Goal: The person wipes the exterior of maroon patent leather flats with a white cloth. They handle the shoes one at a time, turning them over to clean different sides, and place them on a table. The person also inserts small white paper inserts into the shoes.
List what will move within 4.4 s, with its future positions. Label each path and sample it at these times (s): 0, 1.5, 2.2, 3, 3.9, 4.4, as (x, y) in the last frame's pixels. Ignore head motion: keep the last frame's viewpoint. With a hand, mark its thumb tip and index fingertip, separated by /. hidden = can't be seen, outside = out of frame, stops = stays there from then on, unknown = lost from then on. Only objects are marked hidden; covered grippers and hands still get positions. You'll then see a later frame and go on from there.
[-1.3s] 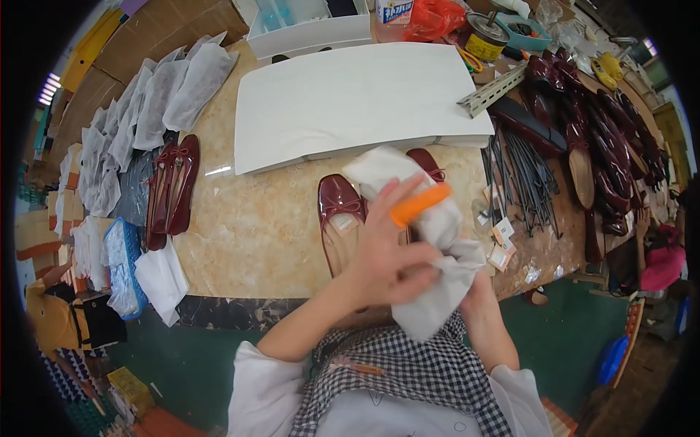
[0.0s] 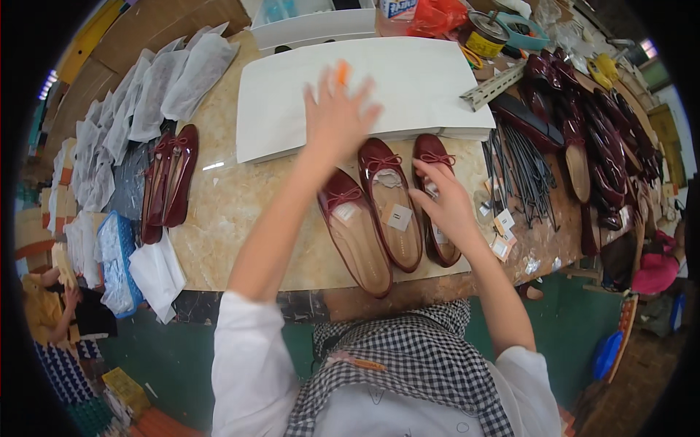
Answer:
maroon patent flat: (355, 233) (342, 206) (349, 229) (335, 203) (289, 221) (274, 232)
maroon patent flat: (390, 204) (390, 204) (390, 204) (390, 204) (390, 204) (377, 218)
black plastic shoe stick: hidden hidden hidden (370, 211) (299, 231) (263, 242)
black plastic shoe stick: hidden hidden hidden hidden (499, 159) (468, 165)
white stuffing paper: (355, 96) (344, 206) (339, 207) (330, 170) hidden hidden
left hand: (375, 122)/(362, 108) (407, 294)/(381, 262) (334, 255)/(326, 241) (303, 228)/(333, 207) (290, 238)/(270, 217) (351, 234)/(388, 223)
right hand: (415, 192)/(417, 162) (348, 223)/(342, 204) (515, 192)/(524, 190) (402, 263)/(395, 239) (497, 171)/(499, 170) (480, 205)/(482, 195)

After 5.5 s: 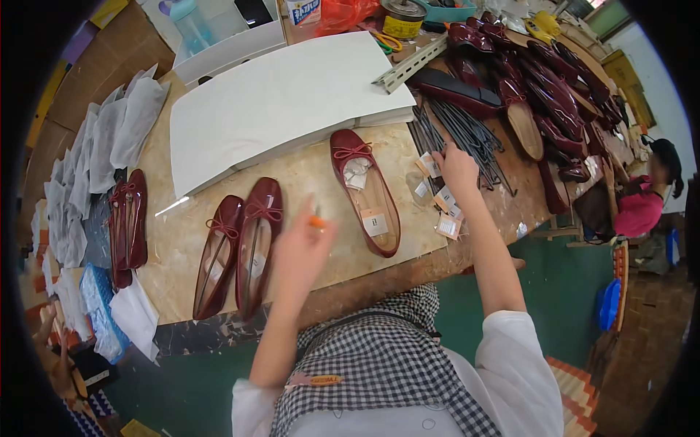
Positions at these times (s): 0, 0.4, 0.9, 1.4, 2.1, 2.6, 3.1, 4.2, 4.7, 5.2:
maroon patent flat: (219, 257) (219, 257) (219, 257) (219, 257) (132, 222) hidden hidden (108, 254) stops
maroon patent flat: (258, 246) (258, 246) (258, 246) (258, 246) (163, 218) hidden hidden (115, 227) stops
maroon patent flat: (364, 192) (336, 225) (263, 213) (281, 223) (195, 233) (133, 220) (141, 219) stops
maroon patent flat: hidden hidden hidden hidden hidden (559, 88) (559, 88) (262, 248) (257, 235) (211, 276)
maroon patent flat: hidden hidden hidden hidden hidden (553, 84) (533, 87) (300, 215) (303, 227) (262, 244)
maroon patent flat: hidden hidden hidden hidden hidden (553, 71) (549, 81) (325, 183) (358, 201) (386, 200)
black plastic shoe stick: (435, 137) (486, 130) (315, 210) (312, 203) hidden hidden hidden (141, 226) stops
left hand: (323, 228)/(307, 202) (318, 234)/(346, 219) (253, 245)/(258, 208) (276, 257)/(278, 219) (168, 254)/(161, 243) (111, 204)/(104, 196) (278, 140)/(286, 110) (267, 255)/(246, 238) (301, 236)/(279, 230) (255, 270)/(268, 249)
right hand: (437, 154)/(443, 153) (455, 152)/(456, 146) (332, 256)/(322, 228) (309, 239)/(304, 215) (398, 224)/(391, 205) (525, 148)/(523, 135) (543, 125)/(553, 104) (328, 232)/(342, 230) (378, 224)/(382, 207) (404, 212)/(380, 200)

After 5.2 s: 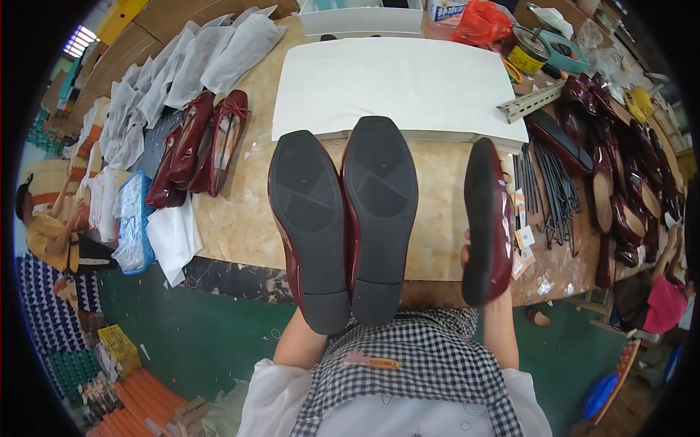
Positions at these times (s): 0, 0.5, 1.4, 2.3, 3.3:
maroon patent flat: (310, 229) (319, 228) (367, 199) stops
maroon patent flat: (378, 219) (388, 219) (411, 206) stops
maroon patent flat: (487, 222) (506, 225) (457, 223) (456, 207) hidden
white stuffing paper: (392, 87) (392, 87) (394, 82) (455, 219) hidden
white stuffing paper: hidden hidden hidden (411, 95) (459, 189)
left hand: (344, 238)/(363, 223) (344, 223)/(356, 208) (403, 88)/(400, 74) (467, 295)/(452, 291) (473, 232)/(467, 222)
right hand: (496, 238)/(477, 218) (501, 237)/(476, 225) (484, 241)/(504, 212) (460, 228)/(453, 206) (500, 230)/(500, 208)

